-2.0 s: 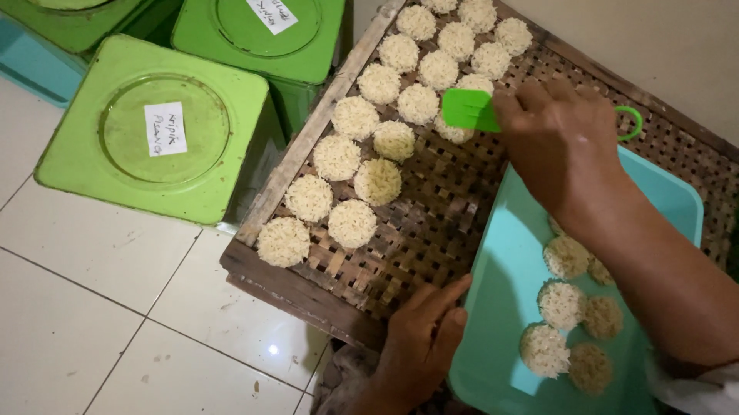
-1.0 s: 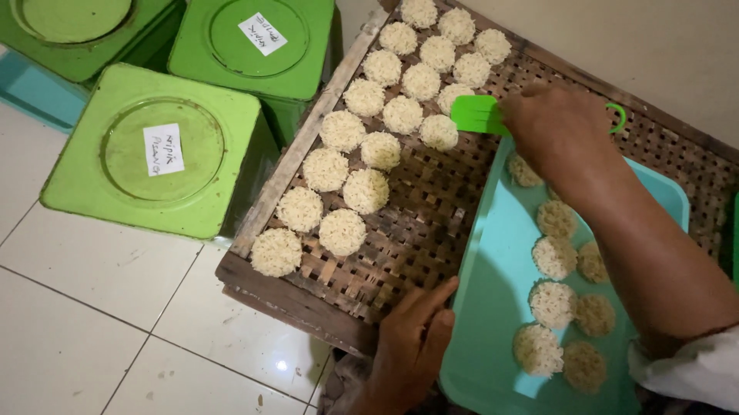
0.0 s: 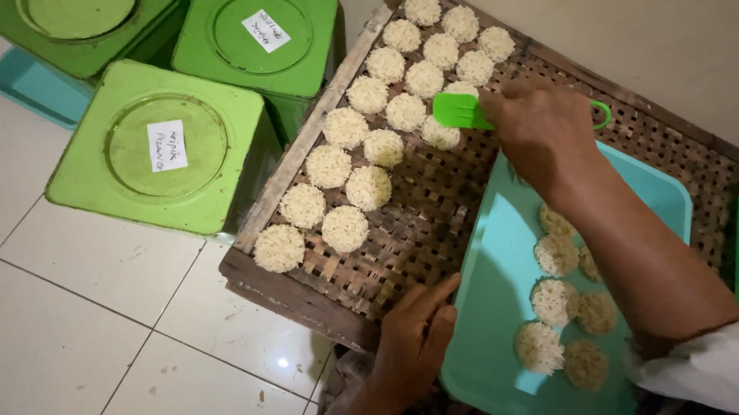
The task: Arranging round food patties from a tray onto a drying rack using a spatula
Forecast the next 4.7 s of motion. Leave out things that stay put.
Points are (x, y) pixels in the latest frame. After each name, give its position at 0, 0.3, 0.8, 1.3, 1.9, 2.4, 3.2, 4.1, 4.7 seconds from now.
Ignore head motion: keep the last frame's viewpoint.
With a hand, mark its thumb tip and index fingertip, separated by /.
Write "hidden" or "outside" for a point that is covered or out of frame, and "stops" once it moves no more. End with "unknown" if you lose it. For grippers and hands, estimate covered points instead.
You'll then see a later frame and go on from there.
green plastic spatula: (465, 111) (461, 118) (593, 155) (550, 183) (546, 160) (554, 139) (551, 141) (556, 143) (555, 147)
left hand: (452, 310)/(458, 278) (452, 313)/(455, 279) (453, 321)/(454, 285) (455, 323)/(456, 283) (454, 321)/(455, 283) (460, 330)/(466, 289) (458, 328)/(458, 284) (466, 333)/(459, 281) (470, 335)/(462, 284)
right hand: (494, 108)/(490, 108) (499, 116)/(481, 115) (659, 167)/(620, 143) (603, 206)/(581, 176) (601, 168)/(565, 156) (604, 142)/(579, 120) (595, 138)/(574, 122) (597, 151)/(590, 126) (621, 142)/(588, 115)

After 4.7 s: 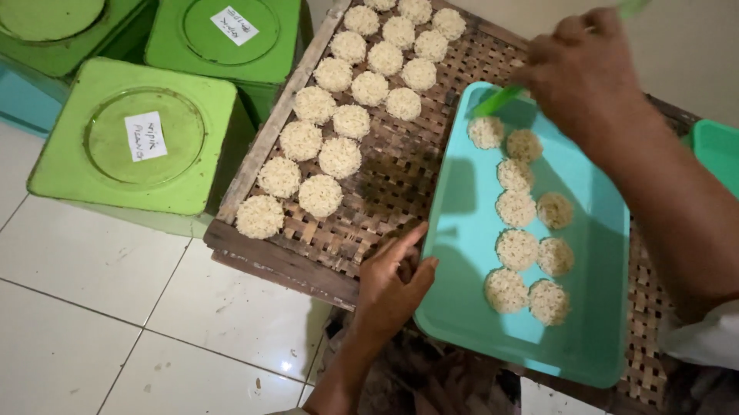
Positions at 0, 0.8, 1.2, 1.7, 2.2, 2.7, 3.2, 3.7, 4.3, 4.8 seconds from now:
green plastic spatula: (499, 100) (509, 96) (522, 98) (499, 125) (501, 155) (489, 147) (467, 165) (506, 153) (500, 161) (502, 161)
round rice patty: (486, 131) (497, 158) (470, 173) stops
right hand: (552, 87)/(522, 67) (554, 82)/(538, 71) (566, 99)/(555, 86) (546, 131)/(513, 116) (530, 158)/(522, 149) (523, 149)/(500, 133) (517, 166)/(506, 154) (565, 158)/(528, 140) (543, 166)/(522, 151) (550, 166)/(524, 151)

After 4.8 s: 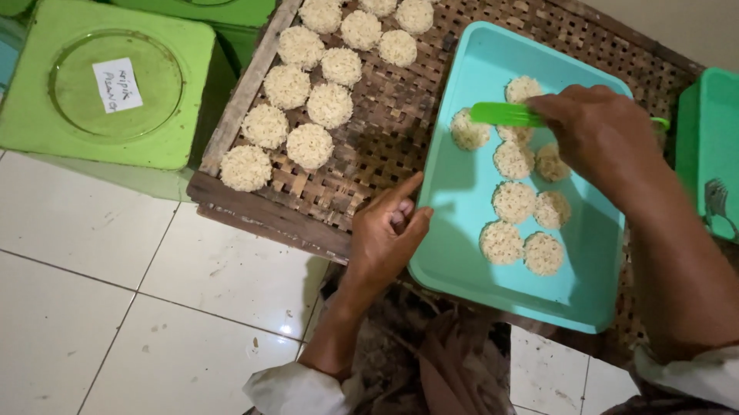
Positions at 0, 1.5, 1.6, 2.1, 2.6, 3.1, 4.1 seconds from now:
green plastic spatula: (506, 114) (522, 109) (512, 100) (501, 109) (512, 108) (515, 106) (470, 108)
right hand: (556, 118)/(530, 103) (568, 116)/(553, 101) (557, 103)/(538, 89) (548, 107)/(526, 99) (566, 106)/(540, 98) (557, 103)/(542, 94) (505, 98)/(488, 90)

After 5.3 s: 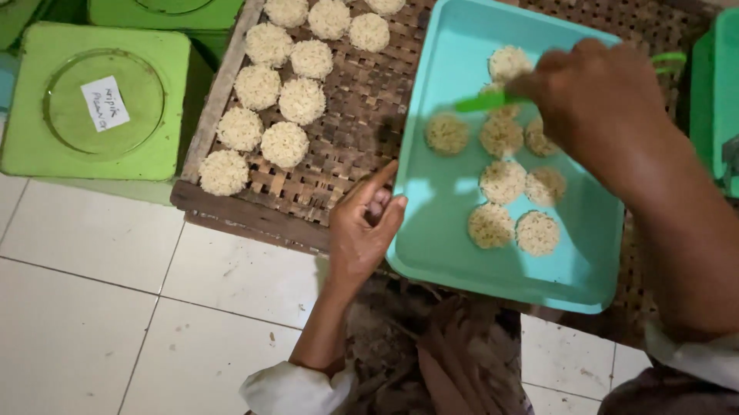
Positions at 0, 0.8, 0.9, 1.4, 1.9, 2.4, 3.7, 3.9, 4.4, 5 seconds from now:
green plastic spatula: (487, 101) (479, 106) (478, 114) (490, 126) (474, 128) (488, 126) (458, 158) (459, 160) (444, 114) (443, 109)
right hand: (560, 90)/(518, 78) (543, 90)/(502, 86) (514, 103)/(501, 93) (545, 127)/(521, 110) (526, 130)/(507, 113) (546, 125)/(525, 112) (504, 175)/(481, 150) (506, 178)/(482, 153) (489, 103)/(465, 95) (515, 105)/(468, 80)

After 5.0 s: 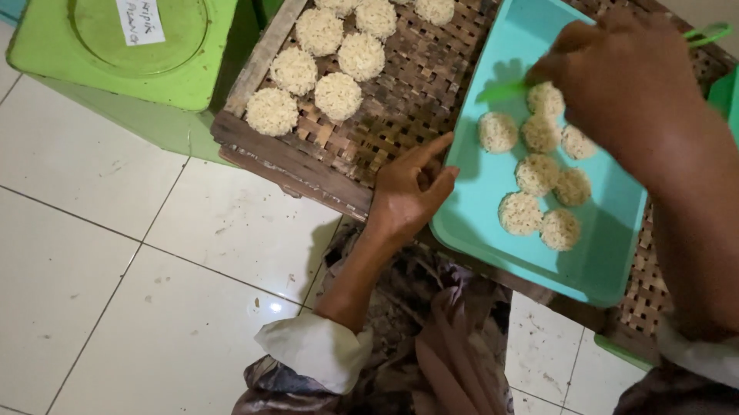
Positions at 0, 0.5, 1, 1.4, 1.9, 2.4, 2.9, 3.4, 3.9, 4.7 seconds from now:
green plastic spatula: (506, 91) (502, 115) (494, 144) (503, 141) (543, 136) (532, 179) (492, 150) (539, 128) (495, 181) (471, 14)
round rice patty: (498, 131) (498, 131) (498, 131) (498, 131) (498, 131) (498, 131) (498, 131) (498, 131) (474, 200) (433, 19)
right hand: (582, 99)/(540, 66) (580, 107)/(530, 91) (533, 150)/(510, 139) (581, 136)/(541, 122) (610, 122)/(585, 123) (604, 173)/(568, 159) (534, 142)/(511, 129) (582, 107)/(565, 100) (505, 168)/(492, 170) outside

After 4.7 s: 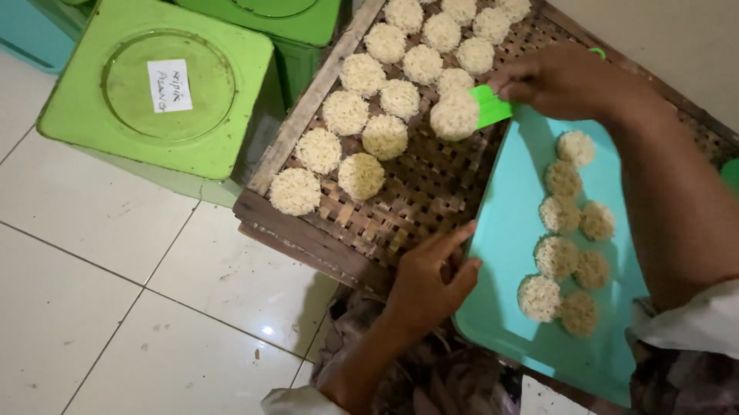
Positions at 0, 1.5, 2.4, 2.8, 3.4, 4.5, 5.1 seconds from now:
green plastic spatula: (490, 106) (477, 99) (449, 99) (455, 100) (638, 120) (663, 238) (609, 197)
turquoise plastic tray: (568, 248) (568, 248) (568, 248) (568, 248) (568, 248) (648, 327) (622, 321)
round rice patty: (455, 116) (445, 117) (438, 128) stops
left hand: (475, 268)/(471, 223) (476, 273)/(474, 229) (477, 278)/(475, 232) (478, 278)/(475, 232) (472, 278)/(465, 230) (525, 244)/(523, 226) (472, 256)/(468, 242)
right hand: (505, 90)/(491, 84) (494, 78)/(484, 73) (490, 83)/(472, 75) (500, 95)/(479, 82) (693, 142)/(695, 106) (705, 278)/(703, 240) (655, 221)/(632, 193)

